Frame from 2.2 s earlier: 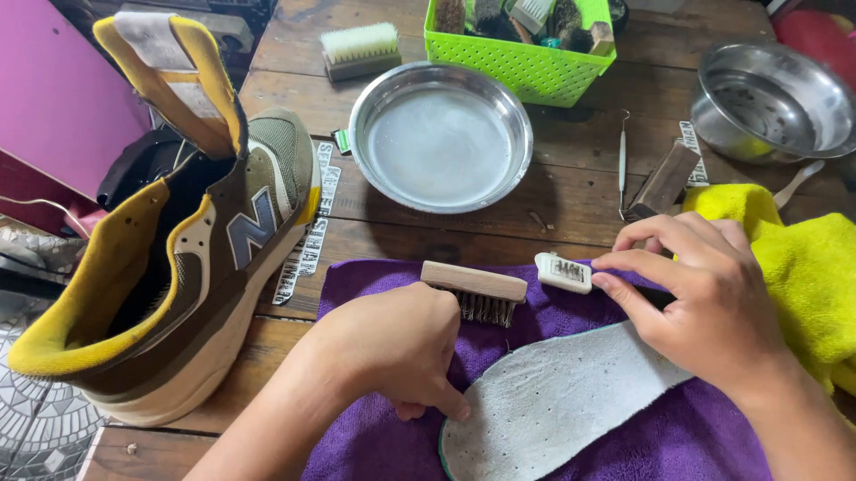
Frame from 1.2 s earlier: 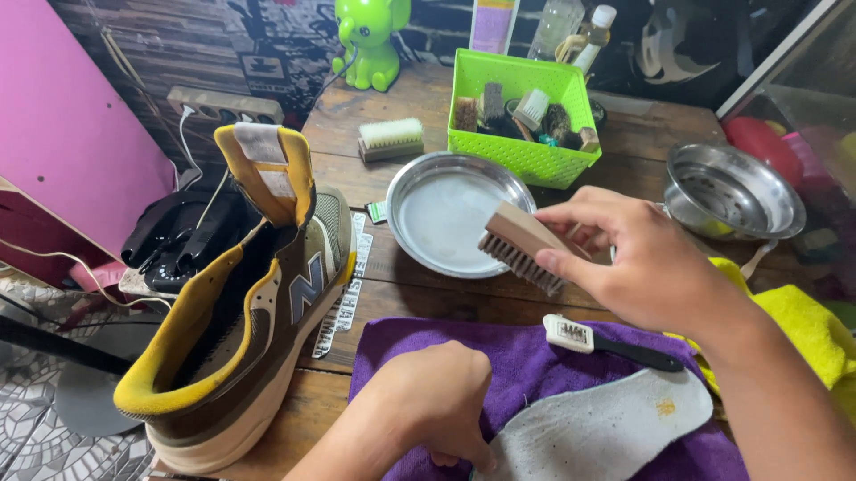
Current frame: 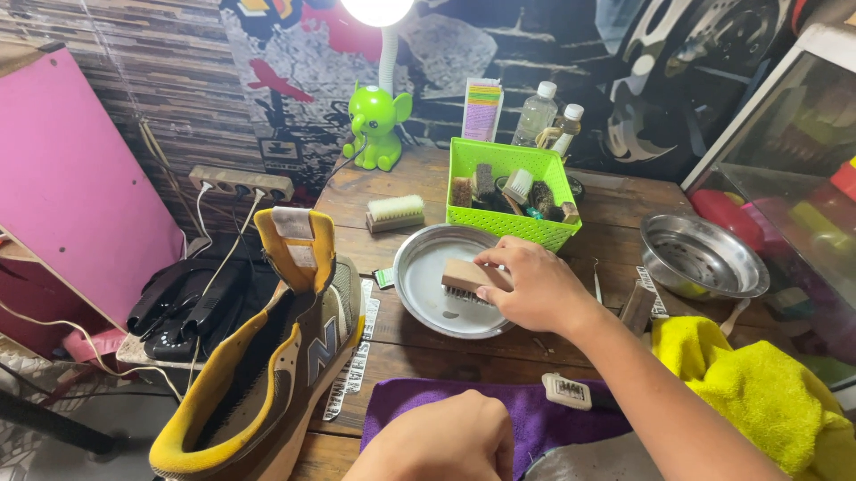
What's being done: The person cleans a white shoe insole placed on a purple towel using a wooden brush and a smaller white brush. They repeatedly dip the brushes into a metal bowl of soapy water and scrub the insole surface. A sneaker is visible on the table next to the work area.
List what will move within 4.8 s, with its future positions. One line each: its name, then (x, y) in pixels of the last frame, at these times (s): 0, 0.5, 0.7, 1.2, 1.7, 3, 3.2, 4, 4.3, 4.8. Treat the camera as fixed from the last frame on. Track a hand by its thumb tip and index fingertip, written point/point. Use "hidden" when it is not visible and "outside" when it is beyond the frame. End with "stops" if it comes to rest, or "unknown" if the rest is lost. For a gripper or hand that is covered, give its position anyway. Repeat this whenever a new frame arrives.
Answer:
wooden scrub brush with dark bristles: (473, 279) (490, 265) (507, 258) (520, 271) (527, 279) (526, 476) (519, 480) outside outside (530, 473)
left hand: outside outside (512, 476)/(494, 479) (480, 478)/outside (478, 480)/outside outside/(433, 443) outside/(432, 445) outside/(442, 458) outside/(442, 457) outside/(442, 462)
right hand: (480, 292)/(476, 266) (495, 279)/(494, 249) (514, 276)/(514, 244) (530, 287)/(527, 257) (535, 291)/(529, 267) outside/(524, 445) outside/(504, 452) outside/(499, 463) outside outside/(525, 445)

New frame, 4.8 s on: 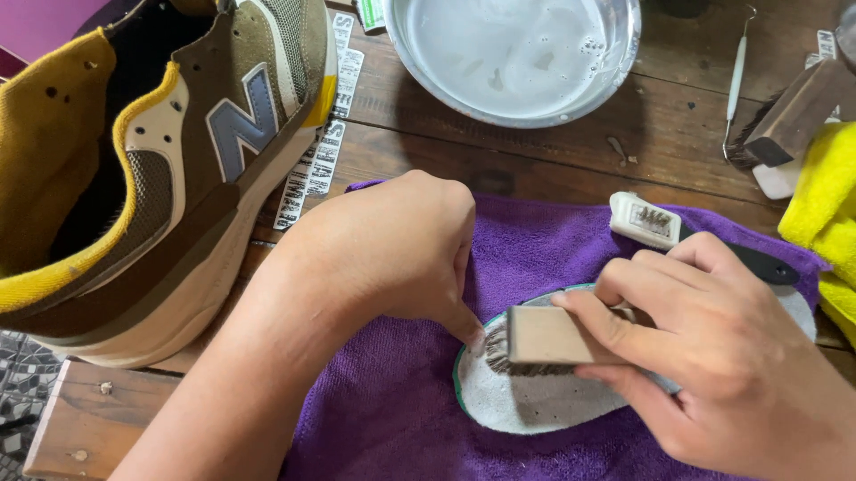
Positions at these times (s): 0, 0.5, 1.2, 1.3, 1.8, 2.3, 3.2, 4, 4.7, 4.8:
wooden scrub brush with dark bristles: (568, 339) (562, 415) (608, 379) (554, 408) (607, 355) (569, 355) (611, 370) (591, 399) (835, 450) (849, 432)
left hand: (465, 352)/(439, 306) (471, 353)/(440, 307) (472, 351)/(439, 303) (470, 350)/(440, 306) (470, 330)/(476, 337) (470, 327)/(482, 343) (485, 352)/(466, 360) (467, 396)/(444, 385) (450, 385)/(433, 377) (444, 386)/(430, 376)
right hand: (579, 357)/(569, 302) (564, 436)/(563, 380) (613, 404)/(602, 346) (559, 403)/(552, 380) (606, 392)/(623, 337) (560, 385)/(590, 334) (576, 379)/(624, 306) (547, 399)/(607, 345) outside/(845, 381) outside

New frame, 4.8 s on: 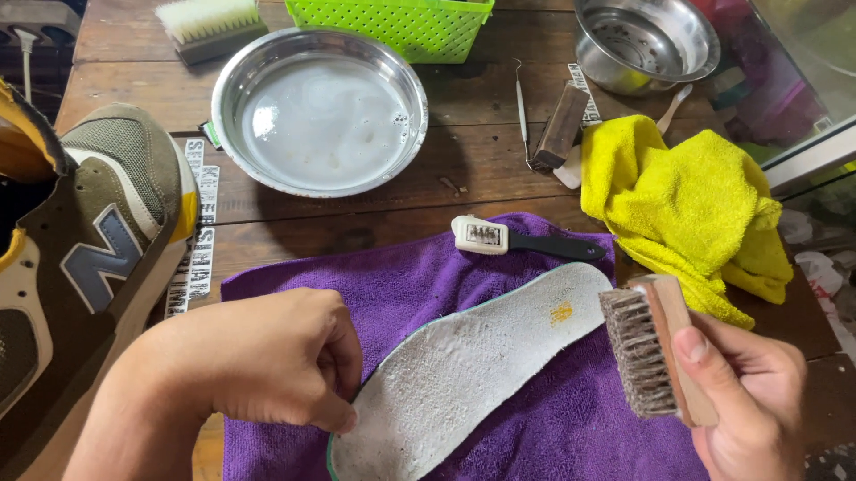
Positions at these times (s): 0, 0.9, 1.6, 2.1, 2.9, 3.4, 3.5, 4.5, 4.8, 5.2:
wooden scrub brush with dark bristles: (659, 350) (454, 369) (532, 338) (566, 319) (503, 390) (532, 325) (506, 378) (487, 363) (442, 420) (441, 374)
left hand: (335, 427)/(322, 422) (354, 391)/(343, 398) (353, 389)/(327, 401) (354, 388)/(331, 400) (356, 385)/(333, 397) (354, 389)/(332, 401) (351, 387)/(331, 400) (354, 383)/(333, 398) (351, 383)/(328, 398) (354, 382)/(337, 396)
right hand: (683, 335)/(658, 311) (434, 388)/(465, 368) (530, 372)/(520, 315) (576, 336)/(560, 278) (479, 423)/(485, 382) (513, 338)/(528, 286) (483, 391)/(499, 356) (475, 399)/(481, 350) (434, 456)/(434, 410) (416, 419)/(425, 384)

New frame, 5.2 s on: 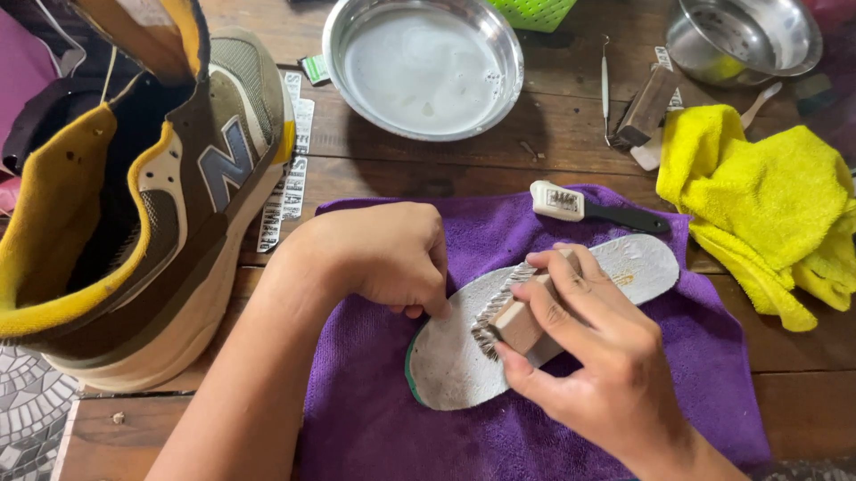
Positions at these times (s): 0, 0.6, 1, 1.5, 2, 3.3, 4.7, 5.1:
wooden scrub brush with dark bristles: (524, 313) (564, 305) (605, 294) (603, 340) (620, 273) (616, 284) (432, 375) (482, 332)
right hand: (495, 352)/(510, 319) (549, 330)/(567, 295) (580, 308)/(609, 284) (576, 370)/(602, 338) (585, 286)/(615, 253) (584, 296)/(613, 271) (411, 415)/(409, 377) (451, 374)/(468, 323)

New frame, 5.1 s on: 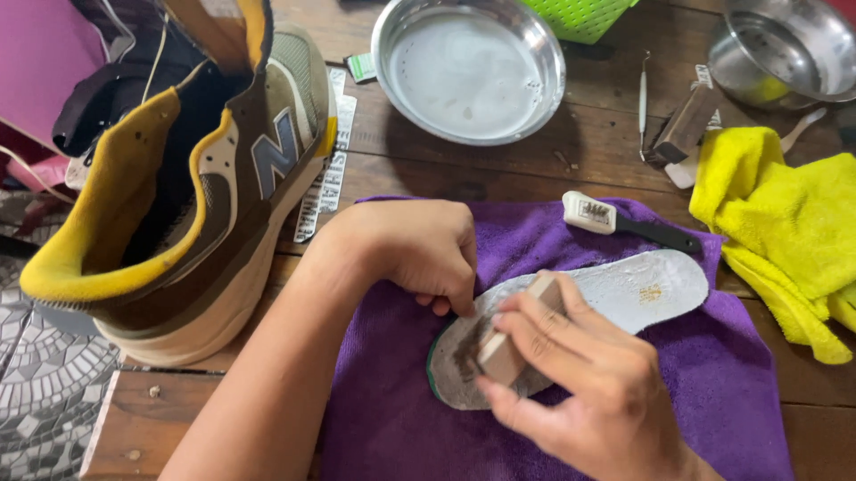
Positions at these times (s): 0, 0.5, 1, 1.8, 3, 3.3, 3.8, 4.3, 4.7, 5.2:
wooden scrub brush with dark bristles: (515, 334) (582, 356) (588, 112) (474, 72) (541, 51) (548, 54) (562, 53) (588, 55) (559, 261) (480, 356)
left hand: (460, 311)/(445, 315) (462, 309)/(447, 313) (463, 314)/(449, 317) (456, 317)/(443, 318) (461, 318)/(445, 317) (463, 316)/(444, 317) (462, 316)/(443, 314) (460, 317)/(442, 309) (459, 310)/(440, 296) (437, 333)/(417, 292)
right hand: (480, 372)/(502, 324) (551, 412)/(575, 360) (578, 139)/(574, 87) (424, 89)/(481, 90) (501, 57)/(535, 28) (506, 60)/(540, 35) (514, 63)/(557, 73) (542, 64)/(597, 61) (550, 313)/(562, 229) (461, 417)/(471, 353)

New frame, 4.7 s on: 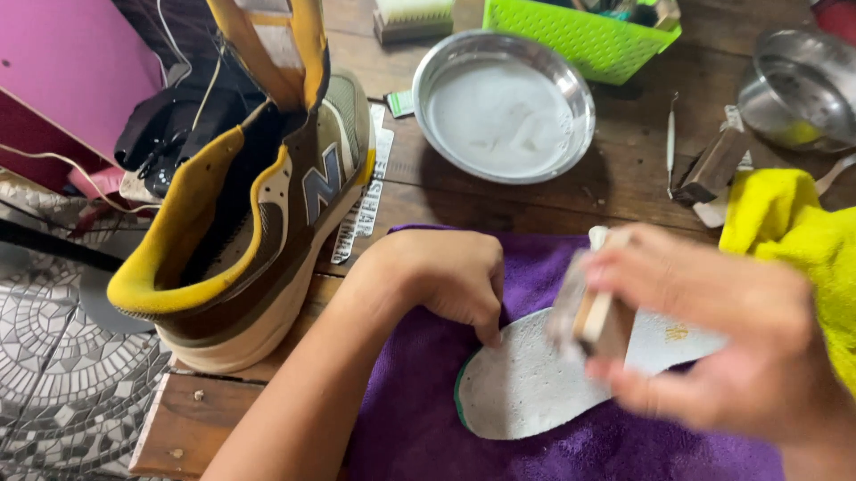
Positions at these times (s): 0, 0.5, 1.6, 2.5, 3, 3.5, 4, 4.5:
wooden scrub brush with dark bristles: (595, 307) (511, 392) (522, 351) (486, 396) (561, 361) (556, 409) (660, 350) (651, 378)
left hand: (490, 344)/(472, 328) (468, 365)/(450, 323) (461, 366)/(447, 334) (459, 358)/(456, 340) (462, 366)/(452, 337) (462, 362)/(457, 345) (466, 364)/(473, 352) (469, 365)/(471, 356)
right hand: (584, 357)/(599, 277) (490, 452)/(502, 389) (507, 384)/(509, 343) (453, 435)/(476, 393) (521, 372)/(547, 346) (520, 447)/(549, 403) (624, 364)/(655, 327) (611, 416)/(633, 367)

